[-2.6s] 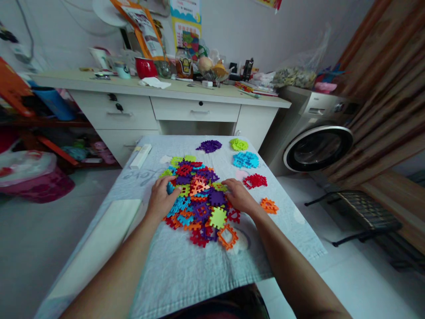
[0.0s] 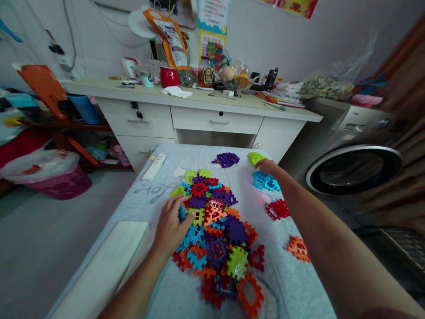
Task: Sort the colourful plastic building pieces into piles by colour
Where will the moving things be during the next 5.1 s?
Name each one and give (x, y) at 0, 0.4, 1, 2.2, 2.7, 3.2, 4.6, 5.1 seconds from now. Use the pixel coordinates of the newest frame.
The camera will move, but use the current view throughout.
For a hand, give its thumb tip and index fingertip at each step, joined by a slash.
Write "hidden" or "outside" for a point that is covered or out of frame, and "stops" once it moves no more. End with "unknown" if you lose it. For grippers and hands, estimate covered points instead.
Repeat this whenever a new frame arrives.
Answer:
purple plastic piece: (230, 198) (230, 198) (230, 198) (237, 166) (233, 163) hidden hidden hidden
purple plastic piece: (221, 195) (221, 195) (221, 195) (221, 195) (221, 195) (221, 193) (231, 167) (226, 162)

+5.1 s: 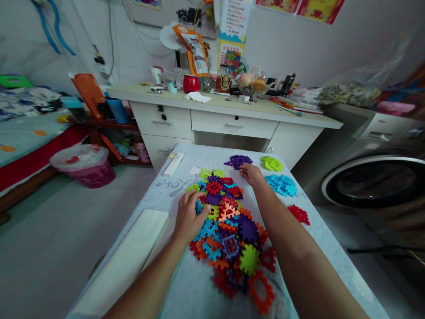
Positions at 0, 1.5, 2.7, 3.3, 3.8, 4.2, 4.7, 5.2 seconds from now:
red plastic piece: (227, 181) (245, 193) (297, 214) (297, 214) (297, 214) hidden hidden hidden
light blue plastic frame piece: (226, 187) (226, 187) (226, 187) (226, 187) (235, 189) (261, 183) (271, 184) (271, 184)
right hand: (241, 167)/(244, 165) (253, 191)/(251, 191) (312, 211)/(307, 207) (244, 199)/(238, 187) (238, 197)/(234, 191) (263, 183)/(263, 181) (274, 187)/(275, 183) (276, 189)/(270, 182)

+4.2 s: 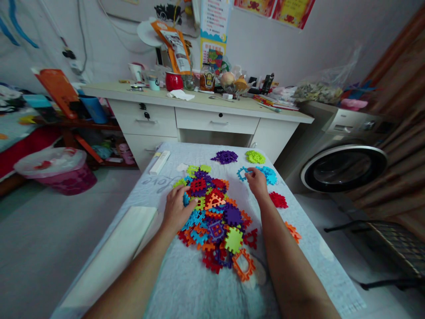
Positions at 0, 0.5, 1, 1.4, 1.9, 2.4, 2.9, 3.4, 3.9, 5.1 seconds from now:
light blue plastic frame piece: (243, 174) (253, 174) (252, 174) (251, 174) (251, 173) hidden hidden hidden hidden hidden
orange plastic window piece: (225, 185) (225, 185) (225, 185) (225, 185) (225, 185) (228, 183) (234, 190) (234, 190) (234, 190) (302, 225)
right hand: (245, 174)/(245, 172) (255, 177)/(256, 173) (257, 179)/(253, 173) (256, 179)/(253, 174) (230, 189)/(225, 178) (230, 188)/(227, 177) (232, 196)/(228, 185) (236, 196)/(232, 189) (235, 195)/(228, 187) (298, 227)/(289, 213)

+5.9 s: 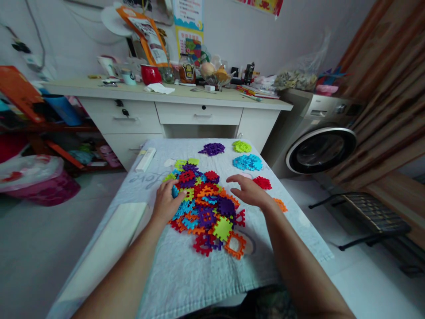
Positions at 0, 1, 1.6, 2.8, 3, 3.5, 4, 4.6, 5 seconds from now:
red square plastic piece: (212, 176) (246, 173) (260, 180) (258, 181) (258, 181) hidden hidden hidden hidden
purple plastic frame piece: hidden hidden hidden (220, 181) (221, 179) (223, 180) (222, 171) (215, 169) (218, 152)
right hand: (234, 189)/(227, 182) (246, 177)/(244, 172) (256, 182)/(256, 179) (222, 186)/(217, 184) (224, 181)/(221, 181) (229, 183)/(227, 173) (227, 178)/(223, 169) (218, 175)/(217, 168) (218, 157)/(221, 154)

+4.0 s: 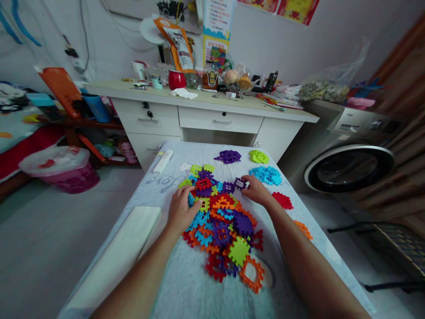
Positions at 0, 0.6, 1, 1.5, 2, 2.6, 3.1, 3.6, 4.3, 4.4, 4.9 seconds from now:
purple plastic frame piece: (240, 183) (232, 180) (236, 162) (234, 156) (232, 155) hidden hidden hidden hidden hidden hidden
purple plastic window piece: (228, 187) (228, 187) (228, 187) (228, 187) (228, 187) (231, 169) (223, 156) (223, 155) (226, 154) hidden hidden
lime green plastic piece: (209, 167) (209, 167) (209, 167) (209, 167) (209, 167) (209, 167) (209, 167) (209, 167) (210, 167) (213, 166) (253, 153)
right hand: (244, 191)/(240, 180) (234, 186)/(233, 178) (235, 166)/(238, 164) (238, 156)/(237, 157) (234, 173)/(231, 170) (231, 176)/(230, 167) (225, 158)/(224, 155) (226, 159)/(222, 156) (211, 173)/(209, 166) (214, 171)/(213, 165) (254, 158)/(255, 154)

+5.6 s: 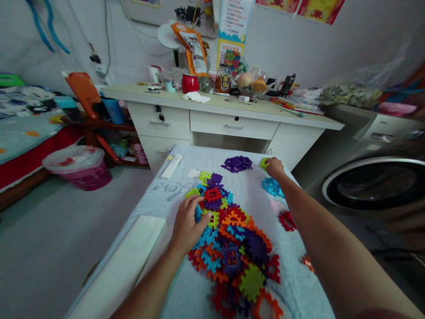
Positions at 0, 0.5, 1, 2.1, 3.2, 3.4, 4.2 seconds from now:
red plastic window piece: (212, 195) (212, 195) (212, 195) (213, 194) (305, 221) (306, 221) (311, 227)
right hand: (269, 167)/(265, 163) (273, 168)/(268, 165) (270, 176)/(271, 177) (217, 202)/(212, 191) (312, 222)/(311, 219) (315, 222)/(311, 218) (237, 228)/(235, 218)

